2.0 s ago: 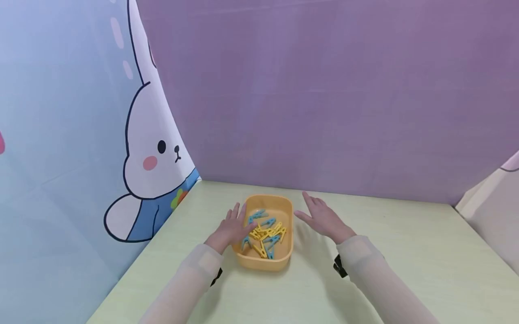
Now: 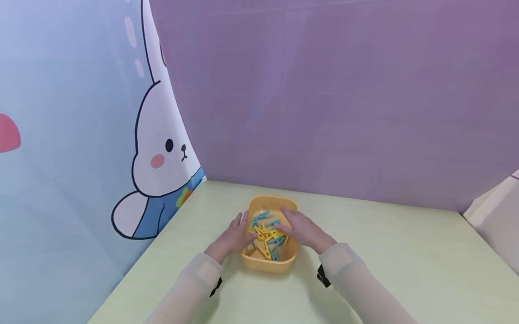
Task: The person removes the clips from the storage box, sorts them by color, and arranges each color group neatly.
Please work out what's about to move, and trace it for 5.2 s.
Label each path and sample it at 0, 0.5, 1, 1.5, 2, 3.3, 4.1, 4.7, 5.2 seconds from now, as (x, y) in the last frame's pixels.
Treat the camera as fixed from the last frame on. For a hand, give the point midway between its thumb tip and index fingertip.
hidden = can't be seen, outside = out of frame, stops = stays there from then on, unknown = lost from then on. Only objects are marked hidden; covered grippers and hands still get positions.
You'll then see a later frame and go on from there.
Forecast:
blue clothespin: (275, 255) (275, 255) (275, 255) (275, 255) (275, 256) (269, 246) (278, 227) (292, 222) (307, 220)
right hand: (277, 217) (273, 225) (269, 236) (272, 249) (275, 254) (270, 250) (280, 231) (291, 226) (306, 226)

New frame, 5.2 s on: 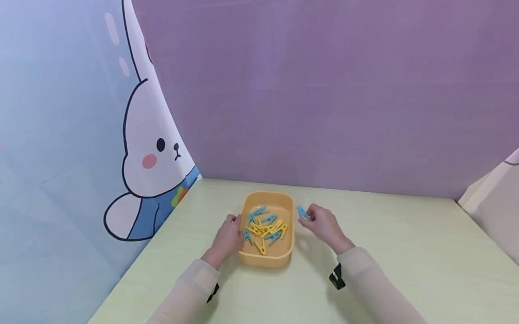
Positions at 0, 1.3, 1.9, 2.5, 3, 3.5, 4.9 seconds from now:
blue clothespin: (302, 213) (316, 222) (315, 224) (314, 225) (313, 227) (312, 228) (309, 226)
right hand: (302, 219) (314, 228) (313, 230) (313, 232) (311, 233) (309, 234) (305, 231)

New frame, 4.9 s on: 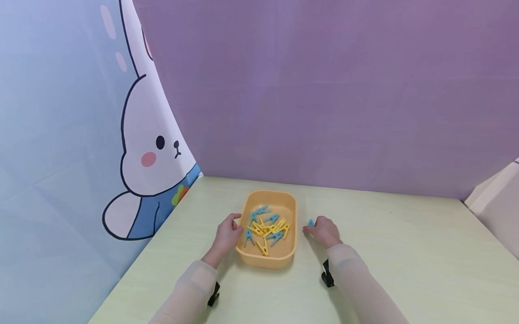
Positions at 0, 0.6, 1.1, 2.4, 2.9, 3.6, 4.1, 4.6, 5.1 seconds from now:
right hand: (308, 230) (309, 229) (313, 219) (284, 210) (279, 214) (271, 221) (269, 226) (268, 229) (267, 238)

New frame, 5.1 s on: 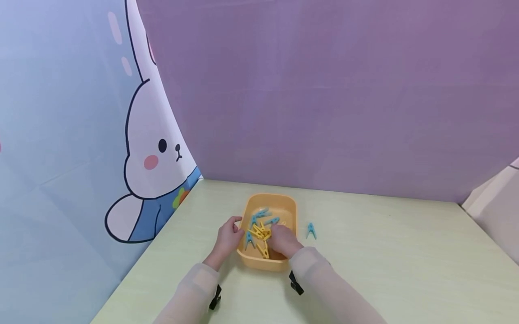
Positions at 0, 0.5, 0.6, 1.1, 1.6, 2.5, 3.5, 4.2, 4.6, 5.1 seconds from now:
blue clothespin: (272, 239) (270, 239) (270, 238) (272, 231) (271, 228) (276, 221) (283, 215) (290, 213) (296, 212) (302, 212)
right hand: (269, 240) (270, 240) (270, 238) (276, 230) (276, 232) (280, 226) (287, 221) (294, 218) (299, 218) (307, 219)

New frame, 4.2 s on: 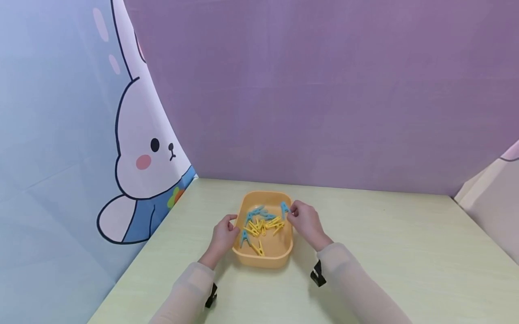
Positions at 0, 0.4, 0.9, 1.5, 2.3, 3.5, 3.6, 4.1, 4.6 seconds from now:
blue clothespin: (285, 210) (290, 209) (297, 208) (304, 209) (310, 213) (316, 223) stops
right hand: (288, 214) (294, 214) (301, 215) (308, 216) (315, 220) (320, 228) (321, 229) (322, 232) (322, 233)

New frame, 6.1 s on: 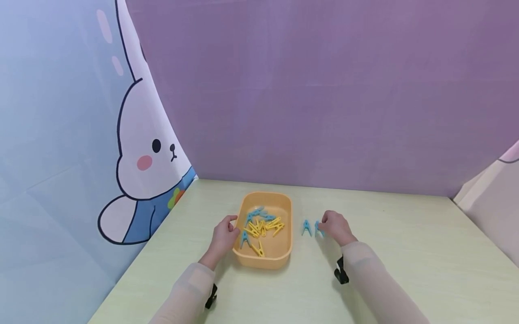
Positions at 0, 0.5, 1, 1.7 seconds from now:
right hand: (321, 226) (313, 218) (306, 216) (294, 214)

